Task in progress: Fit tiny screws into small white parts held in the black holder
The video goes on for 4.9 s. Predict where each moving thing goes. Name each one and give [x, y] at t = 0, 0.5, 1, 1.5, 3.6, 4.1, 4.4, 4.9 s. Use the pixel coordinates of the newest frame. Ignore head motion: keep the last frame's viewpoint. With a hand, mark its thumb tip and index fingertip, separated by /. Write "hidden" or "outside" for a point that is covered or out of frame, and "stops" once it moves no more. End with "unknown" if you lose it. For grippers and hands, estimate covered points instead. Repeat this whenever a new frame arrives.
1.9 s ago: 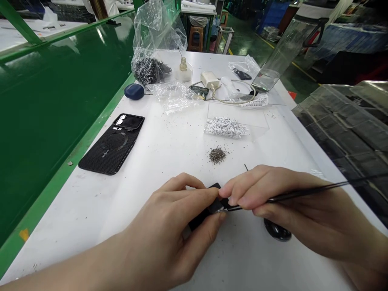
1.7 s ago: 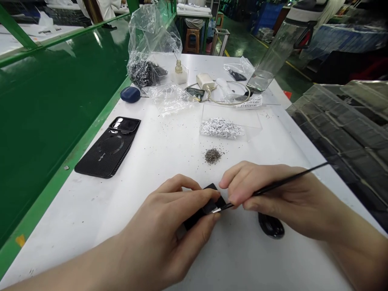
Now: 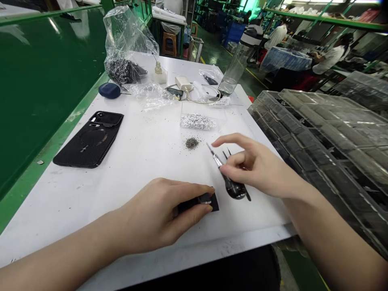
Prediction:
black bulb-handled screwdriver: [229, 179] [223, 173] [236, 175] [221, 183] [229, 190] stops
black holder block: [200, 203] [195, 201] [200, 201] [194, 204] [190, 199] [192, 199] [191, 197] [194, 193]
left hand: [207, 207]/[221, 198] [205, 206]/[211, 218] [207, 208]/[209, 220] [203, 206]/[207, 218] unknown
right hand: [218, 169]/[212, 151] [219, 180]/[213, 190] [221, 170]/[225, 180] [220, 174]/[219, 181] [242, 156]/[248, 157] [249, 150]/[255, 151] [230, 140]/[220, 139] [202, 174]/[206, 174]

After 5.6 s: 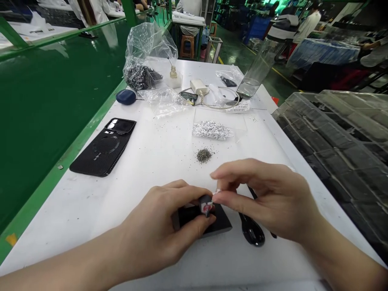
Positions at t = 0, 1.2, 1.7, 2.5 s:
black tweezers: [259, 206] [259, 206] [259, 206] [358, 138]
small white plastic part: [216, 192] [205, 207] [210, 222] [215, 227]
left hand: [206, 213]/[214, 217] [205, 212]/[214, 216] [209, 223]/[228, 222] [210, 229]/[245, 221]
right hand: [212, 197]/[214, 194] [208, 203]/[201, 205] [237, 168]/[250, 184] [329, 128]/[322, 130]

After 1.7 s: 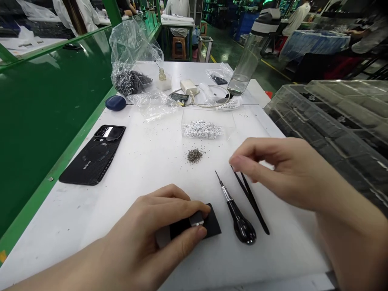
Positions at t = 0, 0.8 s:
black tweezers: [251, 199] [330, 128]
left hand: [198, 224]/[217, 222] [199, 230]/[231, 221]
right hand: [224, 167]/[238, 181] [303, 119]/[298, 122]

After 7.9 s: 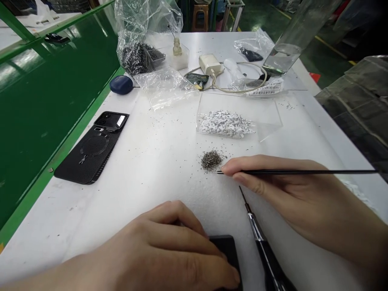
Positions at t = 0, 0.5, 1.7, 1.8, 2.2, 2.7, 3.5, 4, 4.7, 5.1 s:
black holder block: hidden [211, 274] [197, 265] [197, 262] [198, 261] [198, 263] [197, 262] [198, 264] [195, 270] [196, 266]
small white plastic part: hidden outside [214, 276] [214, 274] [215, 273] [215, 273] [213, 272] [214, 276] [215, 280] [217, 277]

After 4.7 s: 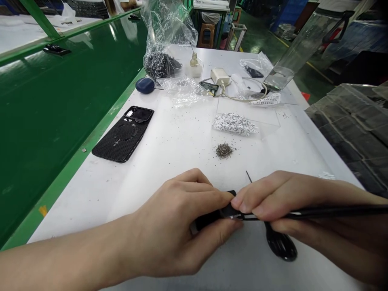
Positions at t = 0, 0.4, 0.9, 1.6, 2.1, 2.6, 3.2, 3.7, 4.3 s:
black tweezers: [321, 213] [323, 211] [315, 211] [310, 210] [310, 207] [317, 194] [317, 188] [318, 189] [314, 179]
left hand: [235, 221]/[232, 238] [235, 218]/[233, 232] [234, 222]/[235, 235] [235, 219]/[232, 231] [235, 221]/[235, 230] [234, 218]/[238, 225] [235, 218]/[237, 228] [234, 222]/[235, 233] [231, 216]/[237, 228]
right hand: [263, 225]/[255, 226] [261, 224]/[257, 226] [276, 225]/[256, 225] [274, 227]/[258, 219] [265, 227]/[257, 221] [258, 217]/[254, 216] [260, 216]/[254, 211] [261, 216]/[254, 211] [258, 206]/[251, 206]

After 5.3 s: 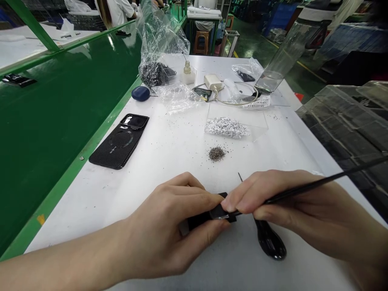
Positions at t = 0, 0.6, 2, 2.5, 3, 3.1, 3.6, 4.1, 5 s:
black tweezers: [306, 187] [304, 192] [285, 154] [278, 156] stops
left hand: [222, 218]/[232, 220] [223, 219]/[227, 234] [229, 221]/[240, 207] [220, 223]/[246, 209] [219, 223]/[247, 209] [219, 222]/[247, 209] [217, 223]/[245, 211] [219, 224]/[242, 215] [218, 224]/[246, 211]
right hand: [246, 215]/[238, 216] [244, 216]/[238, 217] [234, 161]/[229, 159] stops

